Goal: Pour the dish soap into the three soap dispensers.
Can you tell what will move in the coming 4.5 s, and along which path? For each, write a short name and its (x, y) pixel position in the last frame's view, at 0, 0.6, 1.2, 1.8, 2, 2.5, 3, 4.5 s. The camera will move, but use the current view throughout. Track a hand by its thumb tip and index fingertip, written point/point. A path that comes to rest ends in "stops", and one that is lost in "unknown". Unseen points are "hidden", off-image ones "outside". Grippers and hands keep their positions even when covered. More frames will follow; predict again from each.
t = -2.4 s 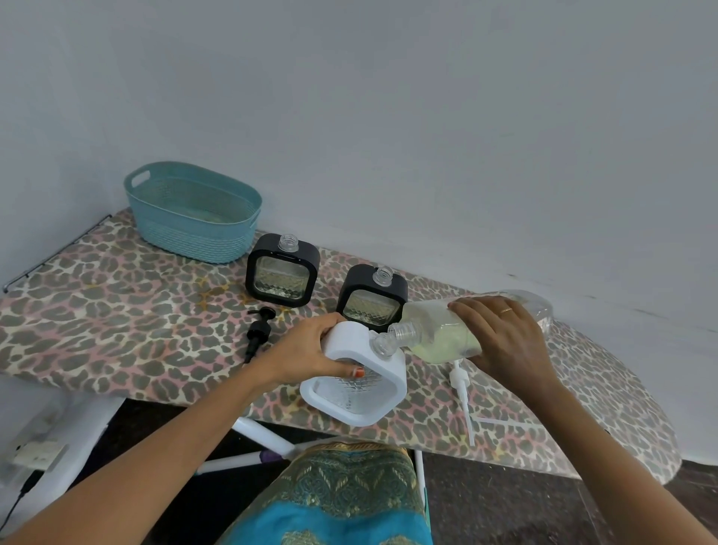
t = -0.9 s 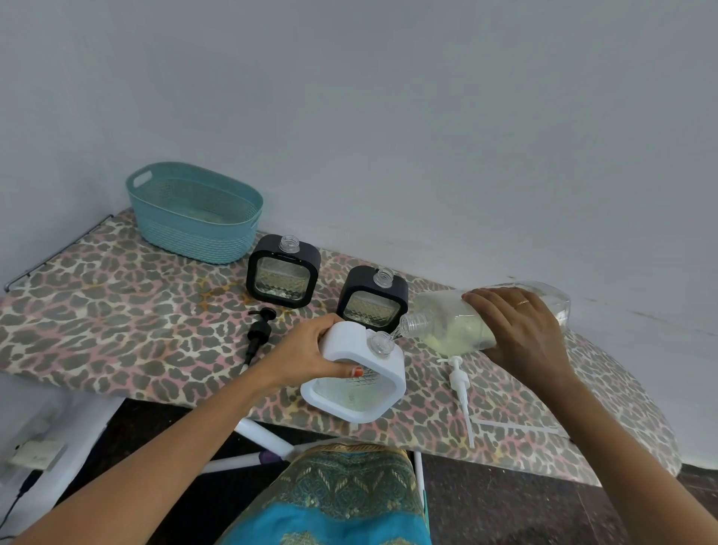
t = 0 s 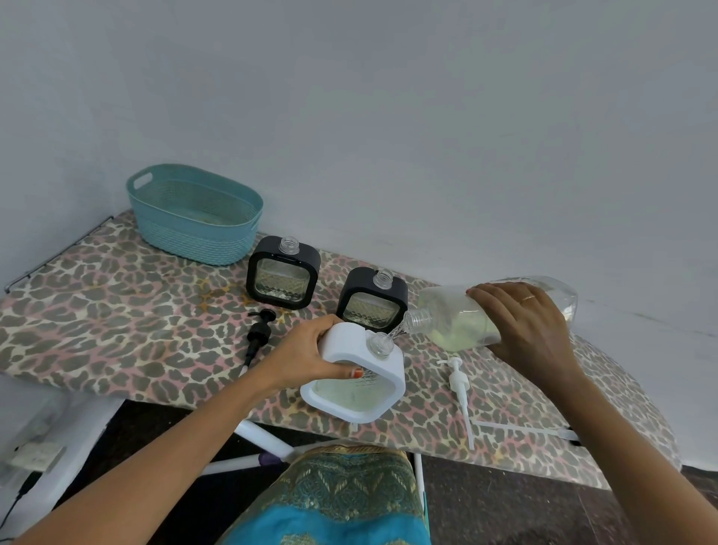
clear dish soap bottle: (495, 314) (497, 311) (499, 308) (501, 307) (501, 306) (502, 303) (501, 301) (504, 295)
right hand: (477, 327)/(474, 289) (482, 330)/(476, 289) (486, 320)/(475, 286) (490, 325)/(479, 286) (490, 323)/(478, 283) (491, 320)/(477, 280) (490, 319)/(476, 280) (498, 311)/(474, 278)

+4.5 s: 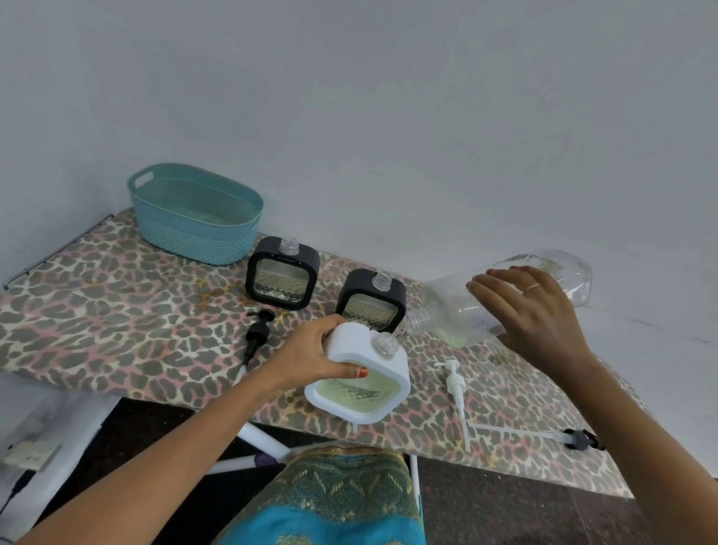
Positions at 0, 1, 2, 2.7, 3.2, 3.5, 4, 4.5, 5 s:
white square soap dispenser: (359, 374) (361, 377) (364, 376) (370, 374) (392, 371) (435, 351) (480, 319) (467, 328) (467, 331)
clear dish soap bottle: (501, 298) (501, 292) (508, 276) (505, 285) (497, 327) (510, 317) (551, 340) (557, 345) (546, 342)
left hand: (368, 373)/(360, 338) (369, 375)/(360, 339) (371, 374)/(366, 338) (378, 372)/(370, 336) (400, 368)/(389, 332) (444, 347)/(428, 313) (477, 315)/(471, 289) (466, 327)/(458, 302) (465, 333)/(458, 303)
right hand: (496, 314)/(472, 281) (497, 292)/(467, 282) (493, 275)/(468, 274) (491, 286)/(469, 280) (482, 337)/(486, 301) (494, 339)/(535, 301) (536, 338)/(569, 329) (546, 337)/(579, 336) (534, 337)/(567, 334)

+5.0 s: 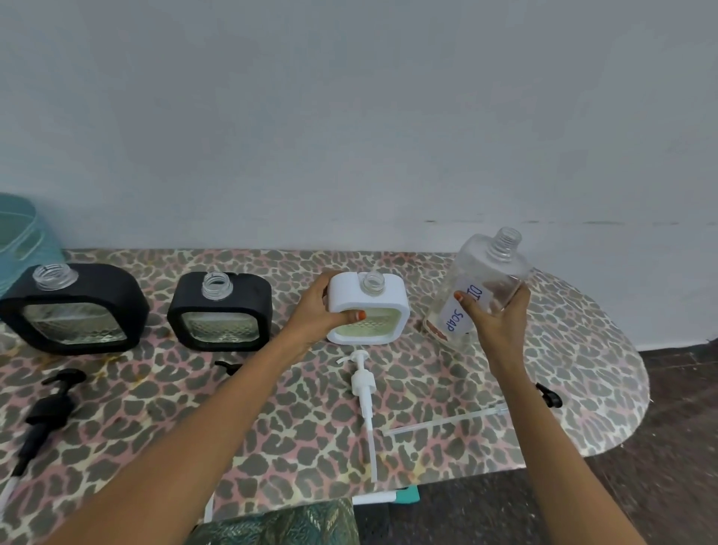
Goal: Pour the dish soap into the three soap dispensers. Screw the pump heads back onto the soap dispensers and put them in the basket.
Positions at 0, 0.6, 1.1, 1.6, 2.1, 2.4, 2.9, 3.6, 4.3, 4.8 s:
black pump head: (50, 411) (50, 411) (50, 411) (50, 411) (46, 412) (47, 405) (14, 194) (23, 252) (47, 267) (43, 269)
left hand: (365, 313)/(352, 274) (360, 319)/(337, 254) (200, 347)/(183, 280) (29, 308)/outside (65, 297)/(57, 255) (65, 299)/(58, 259) (65, 299)/(60, 258) (64, 299)/(57, 257) stops
right hand: (457, 292)/(500, 274) (475, 308)/(525, 285) (276, 346)/(315, 305) (53, 372)/(102, 329) (33, 401)/(73, 404) (37, 394)/(67, 406) outside/(52, 178) (16, 254)/(47, 232) (39, 278)/(51, 253) (26, 278)/(51, 248)

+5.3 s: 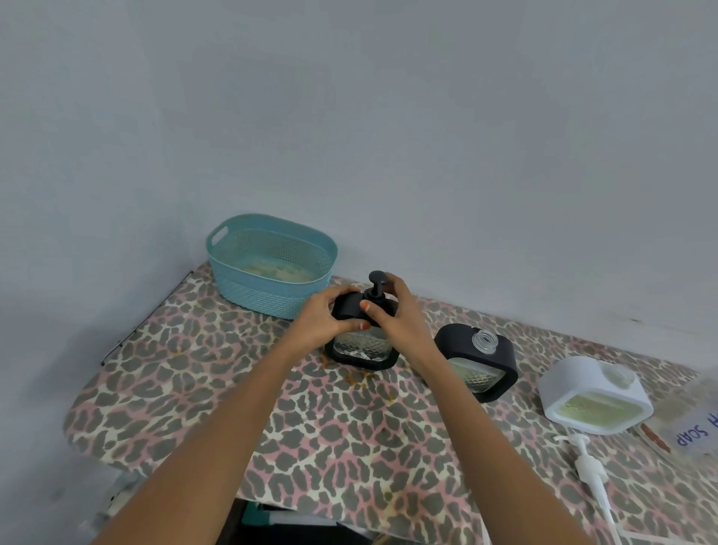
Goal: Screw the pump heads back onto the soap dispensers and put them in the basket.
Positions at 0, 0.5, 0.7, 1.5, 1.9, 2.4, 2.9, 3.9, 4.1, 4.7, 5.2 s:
black pump head: (492, 447) (492, 447) (492, 447) (492, 447) (492, 447) (492, 447) (492, 447) (535, 430) (573, 356) (528, 297) (497, 337)
left hand: (369, 321)/(360, 287) (369, 323)/(361, 288) (369, 323)/(361, 287) (370, 322)/(360, 288) (371, 323)/(363, 290) (364, 313)/(358, 287) (458, 346)/(454, 322) (479, 357)/(463, 314) (480, 359)/(461, 316) (482, 360)/(466, 322) (482, 358)/(466, 320)
right hand: (361, 300)/(369, 277) (354, 300)/(370, 280) (368, 306)/(366, 286) (360, 302)/(370, 290) (358, 298)/(373, 290) (393, 316)/(390, 302) (488, 367)/(488, 362) (508, 406)/(518, 420) (543, 339)/(546, 347) (505, 291)/(516, 280) (479, 336)/(488, 321)

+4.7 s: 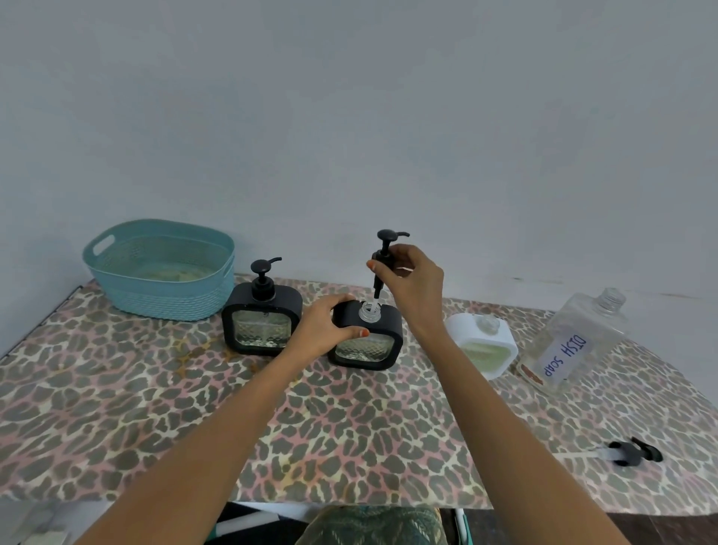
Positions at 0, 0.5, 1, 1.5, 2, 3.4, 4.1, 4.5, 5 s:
black pump head: (383, 262) (373, 304) stops
right hand: (372, 261)/(384, 250) (364, 307)/(374, 293) (359, 310)/(377, 282) (352, 309)/(376, 297) (353, 311)/(378, 301) (358, 311)/(366, 293) (363, 313)/(365, 297) (353, 310)/(375, 301) (363, 311)/(374, 300)

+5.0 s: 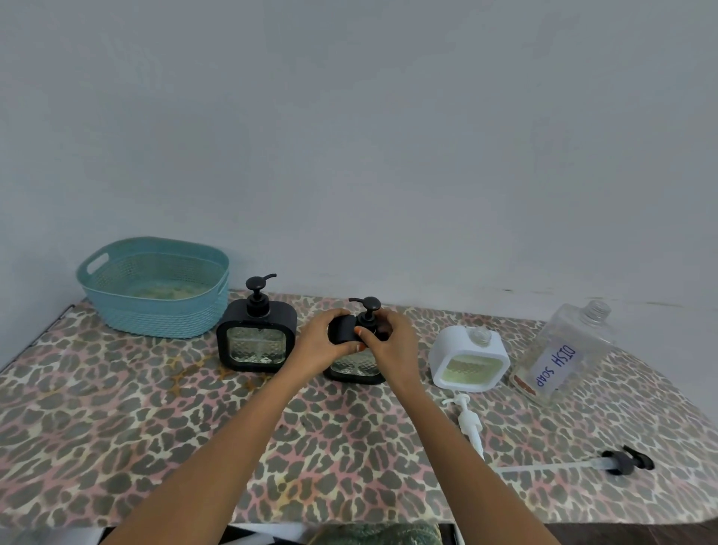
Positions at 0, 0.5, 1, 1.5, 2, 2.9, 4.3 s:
white pump head: (469, 423) (469, 423) (469, 423) (475, 418) (526, 295) (483, 328) (485, 332)
left hand: (364, 340)/(350, 309) (382, 340)/(377, 321) (466, 352)/(452, 321) (474, 349)/(463, 322) (474, 353)/(460, 325) (474, 353)/(461, 326) (474, 356)/(461, 332)
right hand: (358, 325)/(368, 314) (409, 345)/(409, 342) (467, 397)/(479, 395) (460, 410)/(469, 415) (517, 286)/(526, 281) (476, 332)/(485, 319) (475, 339)/(485, 325)

